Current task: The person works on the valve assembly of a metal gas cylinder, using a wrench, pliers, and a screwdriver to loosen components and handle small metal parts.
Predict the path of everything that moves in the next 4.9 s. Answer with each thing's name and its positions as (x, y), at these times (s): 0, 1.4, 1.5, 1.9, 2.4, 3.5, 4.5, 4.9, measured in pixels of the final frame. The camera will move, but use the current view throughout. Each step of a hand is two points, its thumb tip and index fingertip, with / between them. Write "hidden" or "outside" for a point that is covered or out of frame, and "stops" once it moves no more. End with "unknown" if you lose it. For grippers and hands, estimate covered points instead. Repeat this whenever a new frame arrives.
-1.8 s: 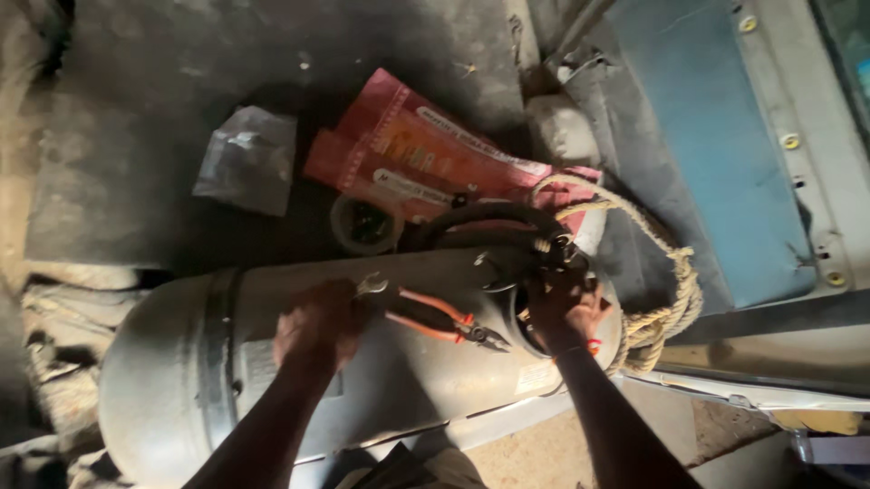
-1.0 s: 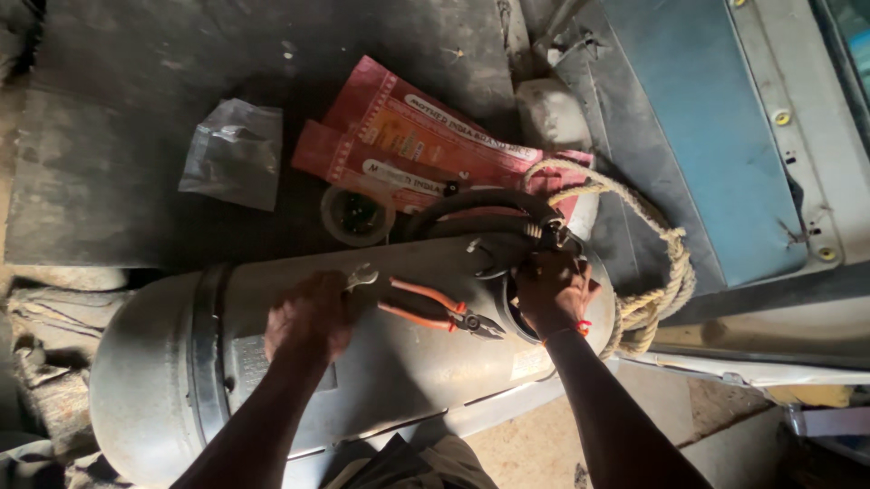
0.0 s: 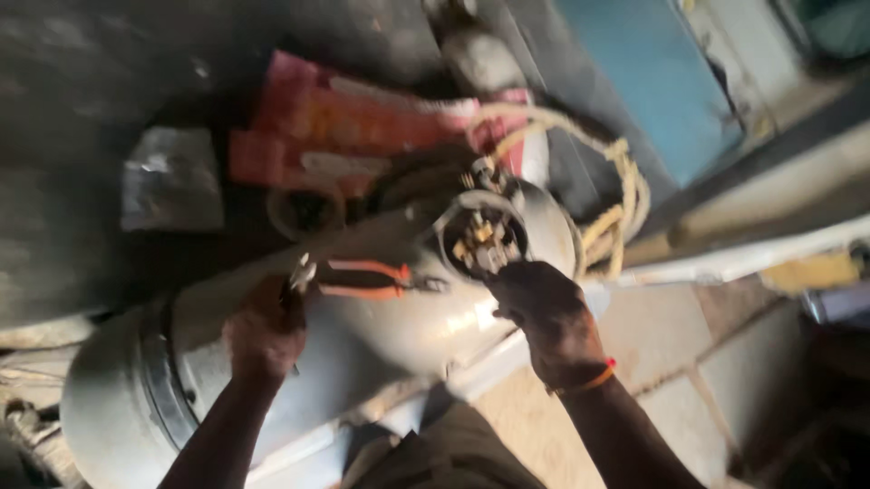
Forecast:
steel open-end wrench: (296, 280) (495, 328) (497, 330) (497, 336) (512, 362) (514, 370) (510, 342) (557, 371)
left hand: (311, 285)/(307, 276) (506, 341)/(485, 357) (507, 340)/(487, 356) (500, 354)/(481, 368) (518, 368)/(499, 372) (517, 380)/(500, 374) (519, 357)/(507, 399) (567, 393)/(546, 385)
right hand: (501, 300)/(499, 284) (532, 352)/(521, 343) (529, 351)/(517, 355) (529, 355)/(515, 383) (534, 360)/(506, 368) (529, 356)/(508, 384) (531, 397)/(547, 371) (558, 368)/(530, 396)

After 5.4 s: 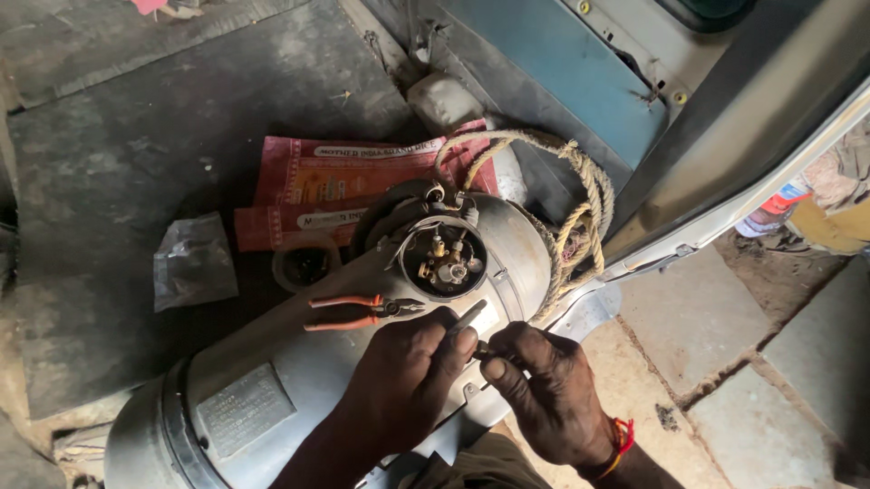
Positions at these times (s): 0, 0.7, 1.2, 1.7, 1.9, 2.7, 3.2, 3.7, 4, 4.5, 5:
steel open-end wrench: (462, 322) (453, 322) (456, 323) (439, 305) (419, 315) (524, 367) (716, 435) (869, 426) outside outside outside
small brass valve fitting: (483, 352) hidden hidden (460, 349) (472, 323) (571, 389) (742, 464) outside outside outside outside
left hand: (467, 336)/(455, 359) (453, 338)/(438, 359) (455, 344)/(452, 356) (450, 324)/(446, 357) (456, 332)/(456, 336) (559, 409)/(563, 385) (735, 464)/(748, 446) outside outside outside outside
right hand: (485, 361)/(492, 349) (475, 348)/(467, 348) (474, 352)/(477, 366) (475, 355)/(469, 356) (487, 346)/(486, 321) (591, 418)/(586, 385) (743, 486)/(741, 460) outside outside outside outside

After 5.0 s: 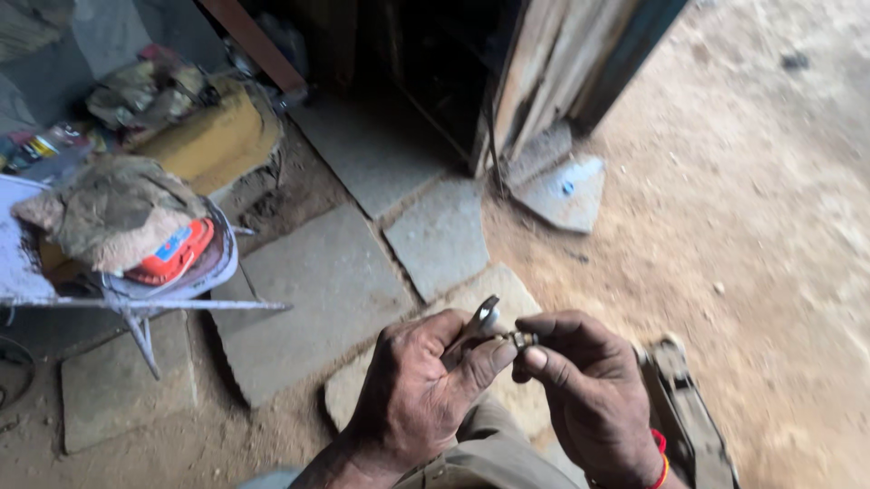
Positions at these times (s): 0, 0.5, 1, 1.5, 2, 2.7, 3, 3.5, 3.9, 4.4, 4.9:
steel open-end wrench: (476, 327) (373, 192) (369, 21) outside (454, 8) (463, 10) outside outside (488, 7) (473, 35) (457, 34)
small brass valve fitting: (518, 340) (406, 199) (391, 42) outside (453, 27) (479, 34) (470, 26) (472, 18) (468, 3) outside outside
left hand: (514, 345)/(510, 339) (396, 203)/(388, 193) (354, 41)/(361, 33) outside (449, 13)/(455, 7) (457, 20)/(473, 4) (456, 7)/outside (463, 11)/(477, 16) outside/(476, 9) outside outside
right hand: (534, 357)/(528, 327) (430, 206)/(427, 203) (403, 73)/(400, 75) outside (458, 42)/(473, 37) (476, 36)/(483, 41) (470, 31)/(483, 31) (474, 27)/(484, 31) (500, 11)/(490, 12) (497, 24)/(488, 23) (486, 22)/(471, 20)

